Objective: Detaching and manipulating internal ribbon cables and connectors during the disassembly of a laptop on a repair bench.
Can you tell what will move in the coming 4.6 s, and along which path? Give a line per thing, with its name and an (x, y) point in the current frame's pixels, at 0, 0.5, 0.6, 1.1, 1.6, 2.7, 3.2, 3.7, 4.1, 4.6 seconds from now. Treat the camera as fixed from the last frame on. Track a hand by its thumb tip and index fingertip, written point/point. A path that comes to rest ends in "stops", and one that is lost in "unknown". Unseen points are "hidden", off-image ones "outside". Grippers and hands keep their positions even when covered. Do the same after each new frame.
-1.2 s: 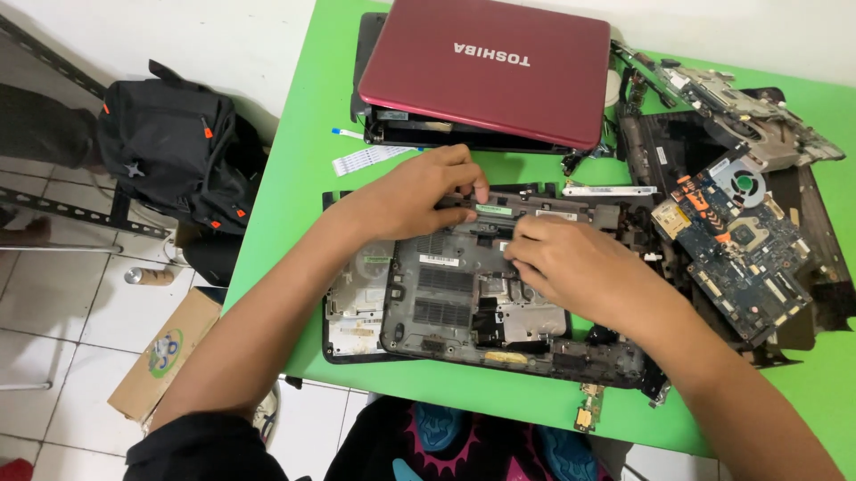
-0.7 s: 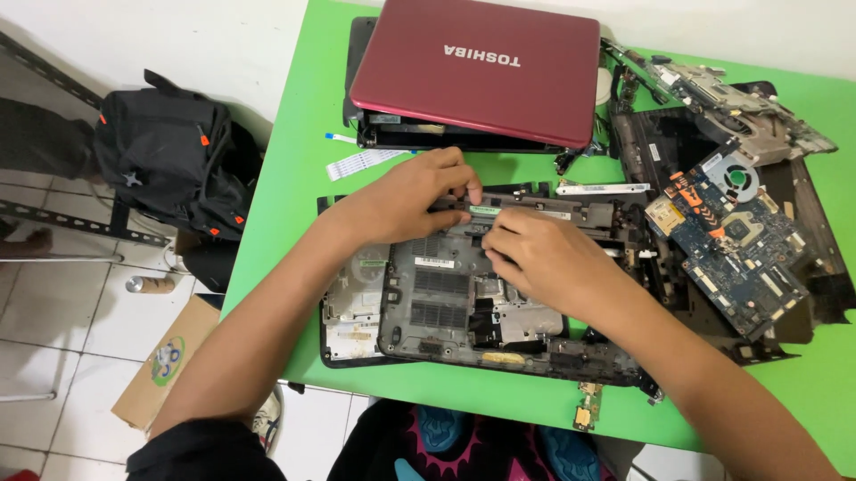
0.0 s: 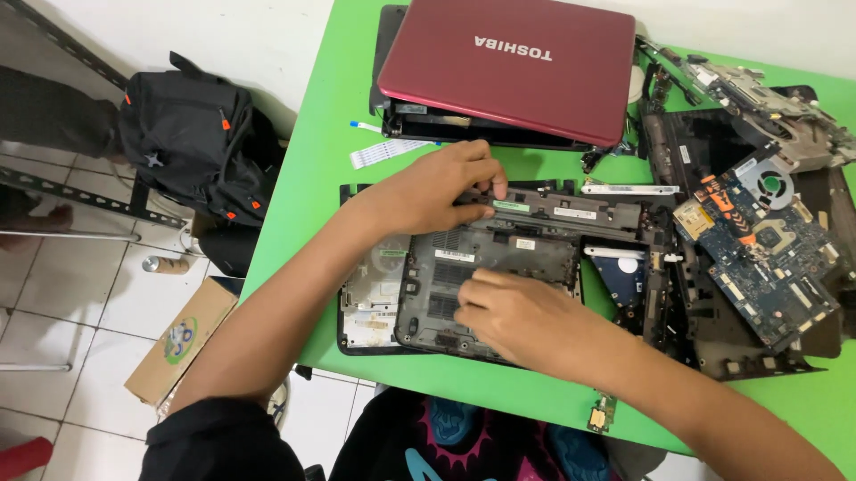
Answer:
right hand: (477, 326)/(475, 321) (468, 328)/(455, 325) (457, 314)/(466, 317) (472, 312)/(477, 313) (474, 333)/(483, 337) (464, 323)/(474, 332) (441, 319)/(447, 327) (451, 322)/(465, 332) (460, 320)/(468, 333) (472, 318)/(479, 331)

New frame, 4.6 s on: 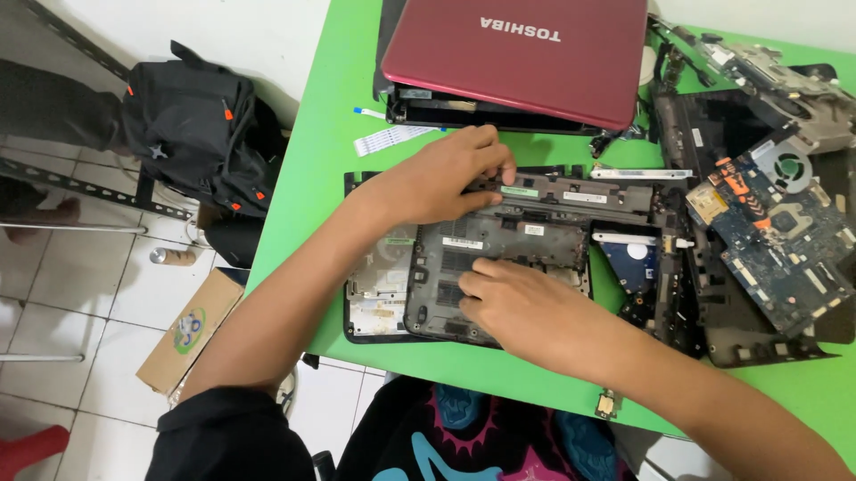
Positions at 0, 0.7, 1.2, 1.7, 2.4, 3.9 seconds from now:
small black flexible sheet: hidden (483, 257) (575, 251) (513, 231) (528, 239) hidden
right hand: (480, 306)/(487, 318) (477, 282)/(470, 281) (551, 264)/(516, 225) (526, 241)/(514, 239) (541, 240)/(539, 236) (456, 278)/(447, 265)

